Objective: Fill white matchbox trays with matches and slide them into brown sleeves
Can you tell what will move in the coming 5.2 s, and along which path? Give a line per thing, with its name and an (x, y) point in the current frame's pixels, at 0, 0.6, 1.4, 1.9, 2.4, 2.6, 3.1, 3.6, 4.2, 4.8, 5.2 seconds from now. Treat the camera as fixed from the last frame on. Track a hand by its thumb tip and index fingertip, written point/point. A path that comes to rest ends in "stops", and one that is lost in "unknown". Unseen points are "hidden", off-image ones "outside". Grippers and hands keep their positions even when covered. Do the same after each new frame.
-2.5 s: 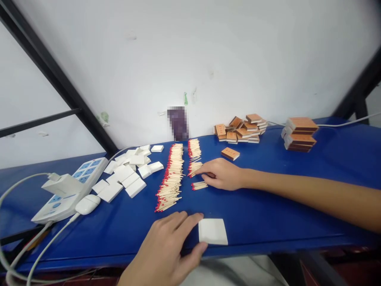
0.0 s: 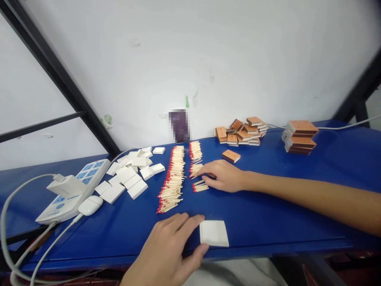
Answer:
right hand: (205, 178)/(196, 179) (204, 177)/(199, 179) (204, 178)/(205, 183) (204, 179)/(197, 179) (201, 187)/(194, 179) (201, 188)/(194, 178) (200, 186)/(195, 179) (199, 183)/(196, 180) (201, 179)/(198, 182) (203, 189)/(207, 190) (209, 187)/(208, 190)

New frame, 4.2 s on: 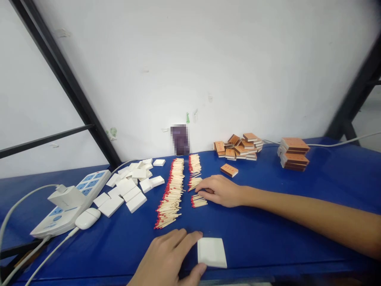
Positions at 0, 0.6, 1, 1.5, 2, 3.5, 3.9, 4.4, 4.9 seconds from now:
white matchbox tray: (212, 253) (212, 252) (211, 252) (212, 251) (211, 251) (205, 241) stops
small bunch of red-tipped matches: (199, 200) (199, 199) (198, 200) (199, 198) (202, 198) (204, 244) stops
left hand: (202, 260)/(203, 235) (197, 262)/(202, 235) (196, 263)/(203, 236) (197, 267)/(203, 237) (198, 263)/(203, 236) (197, 255)/(200, 238) stops
right hand: (200, 193)/(197, 196) (201, 203)/(206, 204) (208, 202)/(207, 205) (209, 199)/(204, 201) (211, 198)/(207, 198) (208, 240)/(218, 239) (213, 242)/(218, 239) (212, 248)/(219, 250) (212, 245)/(220, 240)

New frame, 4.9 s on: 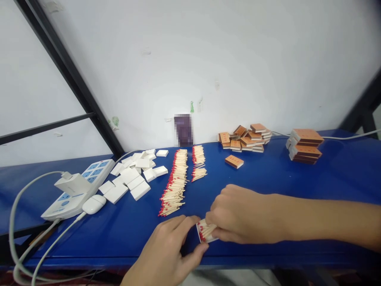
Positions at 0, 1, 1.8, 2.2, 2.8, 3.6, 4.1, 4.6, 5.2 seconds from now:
white matchbox tray: (209, 230) (209, 229) (213, 232) (214, 234) stops
small bunch of red-tipped matches: (208, 232) (210, 233) (215, 241) stops
small bunch of red-tipped matches: (199, 174) (199, 174) (198, 176) (199, 178) (200, 182) (200, 181) (200, 182) (201, 183) (201, 185)
right hand: (216, 234)/(225, 229) (218, 236)/(228, 233) (203, 182)/(197, 177) (203, 182)/(199, 183) (208, 184)/(203, 184) (207, 180)/(200, 180) (206, 182)/(198, 182) (206, 182)/(201, 183) (206, 181)/(203, 184)

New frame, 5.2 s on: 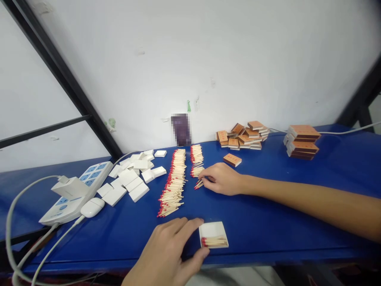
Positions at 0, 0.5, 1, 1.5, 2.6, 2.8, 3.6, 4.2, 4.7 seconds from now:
right hand: (204, 181)/(201, 183) (203, 181)/(201, 185) (203, 182)/(201, 185) (204, 181)/(201, 184) (206, 186)/(199, 188) (206, 187)/(199, 188) (205, 187)/(195, 188) (211, 183)/(198, 186) (209, 183)/(197, 184)

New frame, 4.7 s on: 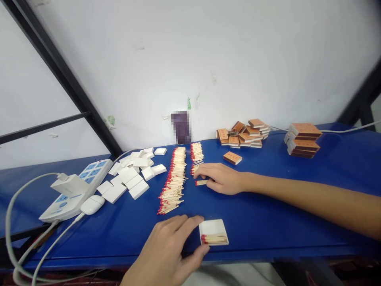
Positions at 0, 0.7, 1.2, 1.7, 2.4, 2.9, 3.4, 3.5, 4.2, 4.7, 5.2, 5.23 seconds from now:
right hand: (209, 181)/(197, 182) (205, 177)/(200, 179) (205, 176)/(198, 174) (205, 177)/(201, 180) (205, 178)/(204, 183) (204, 178)/(198, 177) (204, 181)/(197, 181) (204, 181)/(197, 182) (204, 180)/(197, 182) (204, 179)/(199, 183) stops

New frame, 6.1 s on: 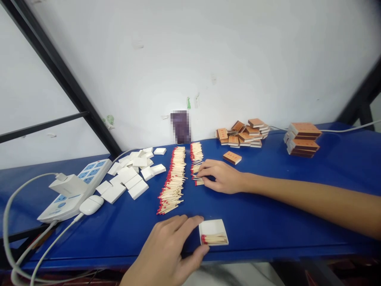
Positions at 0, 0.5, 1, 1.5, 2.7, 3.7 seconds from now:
right hand: (203, 179)/(198, 183) (203, 181)/(196, 182) (203, 179)/(196, 182) (203, 180)/(196, 182) (204, 183)/(206, 188) (205, 182)/(206, 186)

